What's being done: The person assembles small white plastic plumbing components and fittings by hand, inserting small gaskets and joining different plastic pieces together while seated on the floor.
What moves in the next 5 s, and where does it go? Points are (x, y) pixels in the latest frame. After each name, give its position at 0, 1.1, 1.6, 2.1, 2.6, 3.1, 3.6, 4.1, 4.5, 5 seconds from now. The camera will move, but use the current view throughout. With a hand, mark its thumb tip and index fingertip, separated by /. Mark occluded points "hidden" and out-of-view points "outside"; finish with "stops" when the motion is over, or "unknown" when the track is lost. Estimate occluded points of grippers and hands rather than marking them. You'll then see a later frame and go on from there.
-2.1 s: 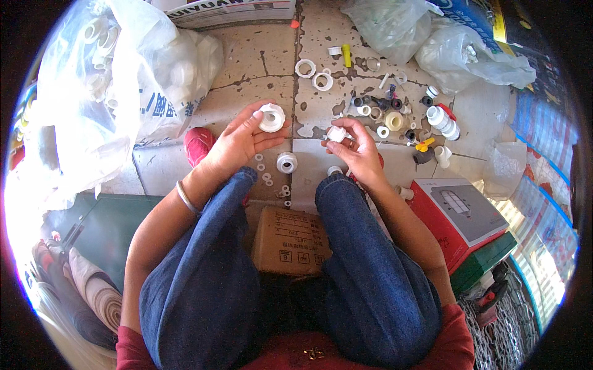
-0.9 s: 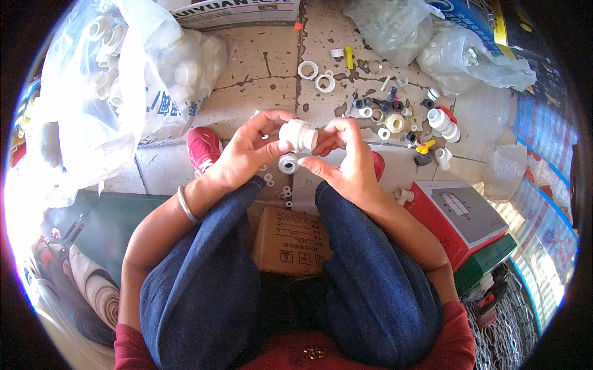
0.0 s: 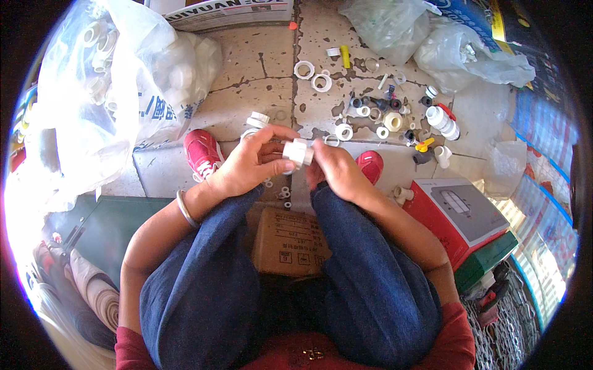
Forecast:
white union half with ribbed nut: (295, 152) (301, 149) (300, 152) (287, 92) (29, 140) hidden hidden hidden hidden hidden
white threaded union end: (308, 155) (316, 146) (311, 152) (303, 89) (34, 104) hidden hidden hidden hidden hidden
large white union half with nut: (248, 136) (248, 136) (248, 136) (248, 136) (248, 136) (248, 136) (269, 132) (284, 133) (278, 141) (276, 146)
large white threaded union end: (258, 121) (258, 121) (258, 121) (258, 121) (258, 121) (284, 119) (317, 151) (310, 132) (303, 138) (302, 143)
left hand: (291, 164)/(294, 134) (284, 153)/(285, 140) (287, 145)/(291, 137) (300, 108)/(296, 96) (145, 102)/(99, 76) (252, 148)/(261, 126) (265, 143)/(270, 112) (285, 147)/(281, 107) (295, 163)/(288, 115) (294, 171)/(290, 118)
right hand: (317, 142)/(309, 156) (311, 147)/(314, 146) (311, 146)/(313, 146) (294, 96)/(313, 99) (247, 96)/(258, 95) (288, 122)/(294, 119) (329, 147)/(317, 139) (317, 142)/(313, 120) (308, 153)/(306, 122) (308, 158)/(303, 126)

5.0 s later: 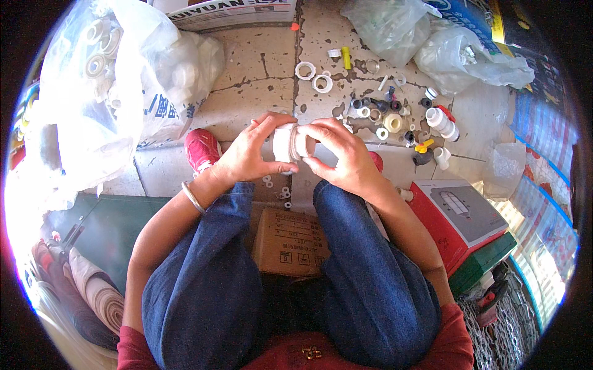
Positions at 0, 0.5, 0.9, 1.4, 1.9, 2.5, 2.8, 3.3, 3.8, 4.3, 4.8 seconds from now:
large white union half with nut: (284, 143) (288, 142) (291, 140) (306, 142) (304, 142) (355, 172) (359, 176) (325, 168) (309, 171) stops
large white threaded union end: (304, 143) (302, 141) (328, 136) (341, 145) (342, 144) (305, 145) (304, 150) (304, 139) (309, 146) stops
translucent ring gasket: hidden hidden hidden hidden hidden hidden hidden (410, 111) (313, 147) (313, 152) (310, 147)
left hand: (295, 171)/(292, 119) (297, 168)/(293, 120) (288, 168)/(286, 112) (284, 155)/(291, 124) (281, 142)/(292, 128) (296, 150)/(302, 151) (299, 152)/(303, 151) (290, 137)/(306, 140) (305, 155)/(315, 145) (304, 158)/(314, 152) (301, 140)/(312, 150)
right hand: (309, 158)/(305, 127) (302, 150)/(310, 139) (346, 131)/(326, 124) (364, 121)/(332, 127) (363, 125)/(329, 125) (306, 138)/(313, 126) (411, 114)/(413, 112) (411, 103)/(413, 102) (325, 147)/(333, 141) (320, 146)/(316, 130) (321, 157)/(314, 131)

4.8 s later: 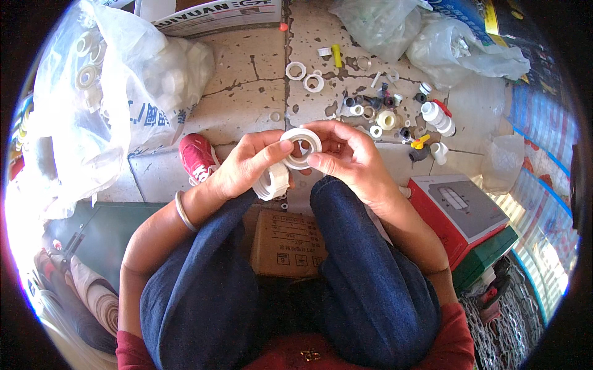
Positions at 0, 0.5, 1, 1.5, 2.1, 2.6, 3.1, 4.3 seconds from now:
large white union half with nut: (271, 180) (274, 182) (268, 179) (280, 134) (287, 142) (282, 143) (281, 138) (247, 140)
large white threaded union end: (300, 148) (301, 149) (300, 145) (310, 137) (313, 144) (308, 145) (305, 140) (280, 134)
left hand: (290, 141)/(303, 151) (291, 145)/(303, 149) (272, 124)/(305, 147) (263, 131)/(283, 107) (287, 162)/(289, 114) (282, 166)/(284, 116) (282, 164)/(284, 116) (252, 160)/(240, 108)
right hand: (312, 157)/(304, 131) (305, 162)/(303, 128) (309, 166)/(301, 128) (318, 161)/(320, 120) (321, 163)/(321, 132) (309, 162)/(314, 133) (309, 153)/(315, 125) (325, 133)/(317, 127)

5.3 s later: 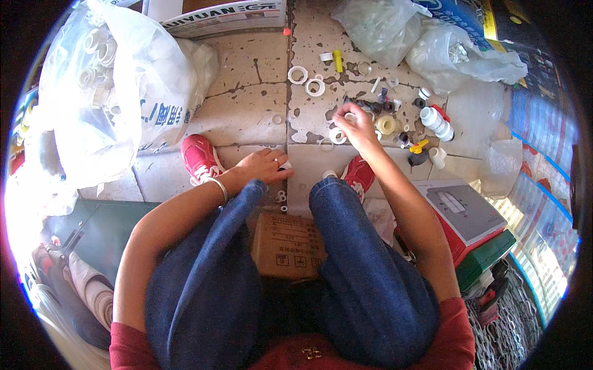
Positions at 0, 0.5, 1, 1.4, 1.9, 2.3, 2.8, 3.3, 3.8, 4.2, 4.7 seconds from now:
white ribbed union nut: (315, 87) (318, 92) (296, 117) (296, 127) (298, 133) (274, 132) (264, 125) (249, 115) (289, 136) (287, 136) (287, 142)
small white socket insert: hidden hidden (341, 121) (306, 140) (299, 139) (273, 134) (265, 128) (251, 117) (275, 137) (291, 139) (278, 142)
white threaded adapter: (337, 136) (337, 136) (337, 136) (337, 136) (337, 136) (337, 136) (337, 136) (340, 131) (310, 134) (317, 137) (305, 144)
white assembled union fitting: (284, 166) (282, 140) stops
left hand: (275, 172)/(289, 166) (301, 94)/(298, 70) (273, 110)/(301, 101) (278, 129)/(301, 110) (295, 146)/(305, 121) (274, 125)/(283, 119) (268, 126)/(274, 115) (253, 120)/(257, 103) (282, 148)/(291, 120) (277, 143)/(290, 120) (283, 153)/(290, 125)
right hand: (333, 119)/(335, 109) (323, 98)/(318, 98) (338, 135)/(343, 108) (309, 155)/(312, 125) (307, 148)/(314, 125) (301, 126)/(304, 116) (306, 103)/(305, 93) (336, 137)/(340, 124) (320, 151)/(319, 124) (327, 152)/(324, 123) (316, 161)/(315, 132)

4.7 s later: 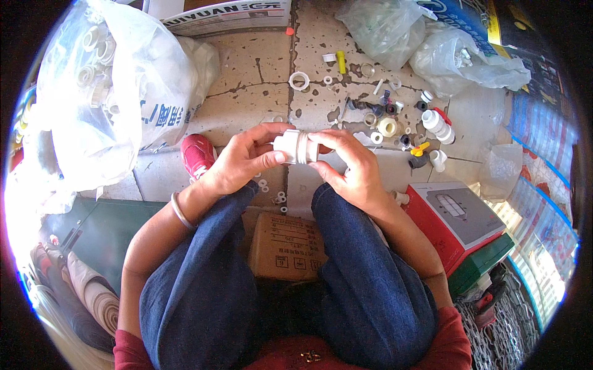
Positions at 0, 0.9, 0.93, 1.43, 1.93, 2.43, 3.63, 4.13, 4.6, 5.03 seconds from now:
white ribbed union nut: (288, 146) (257, 126) (257, 125) (255, 128) (257, 151) (244, 141) (239, 141) (252, 145) (269, 142) (286, 149)
small white socket insert: (278, 144) (257, 126) (257, 125) (256, 128) (255, 151) (243, 141) (238, 142) (252, 146) (269, 142) (286, 149)
white threaded adapter: (307, 148) (325, 133) stops
white assembled union fitting: (282, 141) (282, 141) (282, 141) (282, 141) (290, 156) (271, 143) (255, 131) stops
cream plastic fitting: (387, 127) (387, 127) (387, 127) (387, 127) (387, 127) (387, 127) (387, 127) (362, 148) (355, 148) (355, 148)
small white bushing: (376, 138) (376, 138) (376, 138) (376, 138) (376, 138) (376, 138) (376, 138) (376, 138) (363, 130) (330, 153)
left hand: (284, 156)/(290, 127) (241, 124)/(258, 111) (242, 124)/(258, 112) (242, 128)/(260, 111) (280, 156)/(273, 140) (263, 143)/(257, 136) (244, 133)/(253, 130) (258, 137)/(266, 132) (270, 156)/(279, 125) (284, 167)/(296, 130)
right hand: (317, 163)/(317, 134) (323, 141)/(331, 127) (323, 140)/(332, 126) (303, 148)/(300, 135) (288, 170)/(288, 138) (305, 146)/(316, 124) (394, 116)/(403, 110) (354, 154)/(368, 138) (363, 140)/(367, 122) (326, 167)/(335, 158)

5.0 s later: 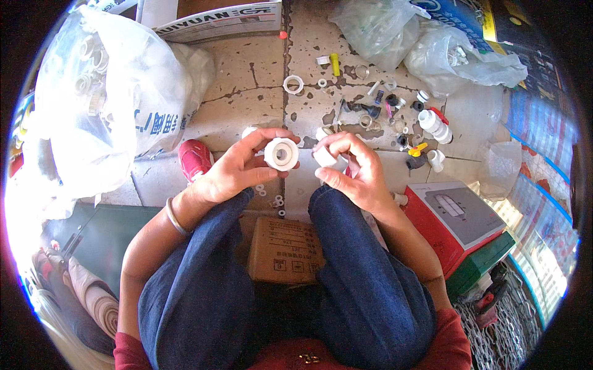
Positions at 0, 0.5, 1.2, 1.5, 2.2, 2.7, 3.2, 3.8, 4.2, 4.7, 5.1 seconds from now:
white ribbed union nut: (281, 154) (269, 162) (265, 138) (255, 132) (263, 125) (258, 124) (268, 137) (279, 154) (276, 164) (266, 160) (261, 166)
small white socket insert: (281, 154) (270, 163) (264, 138) (255, 133) (263, 125) (259, 123) (268, 137) (269, 155) (266, 163) (266, 160) (259, 166)
white threaded adapter: (324, 133) (324, 133) (324, 133) (324, 133) (324, 133) (324, 133) (324, 137) (295, 156) (290, 166) (327, 135) (286, 184)
small white bushing: (324, 156) (289, 161) (307, 118) stops
small white collar nut: (322, 60) (322, 60) (324, 71) (325, 75) (308, 100) stops
white threaded ring nut: (293, 84) (293, 84) (293, 84) (293, 84) (290, 117) (343, 118) (332, 116) (332, 116) (332, 116) (332, 116) (282, 154)
left hand: (278, 172)/(290, 134) (285, 164)/(290, 152) (264, 132)/(273, 123) (256, 130)/(263, 119) (263, 138)/(264, 111) (260, 136)/(257, 113) (267, 156)/(267, 120) (281, 173)/(286, 137) (277, 179)/(284, 147) (272, 156)/(284, 148) (278, 158)/(290, 149)
right hand: (321, 170)/(329, 162) (291, 174)/(303, 164) (320, 76)/(324, 61) (324, 84)/(326, 74) (303, 116)/(287, 109) (338, 122)/(343, 107) (322, 147)/(329, 135) (305, 171)/(305, 145) (299, 181)/(300, 157) (329, 140)/(332, 125) (300, 193)/(290, 168)

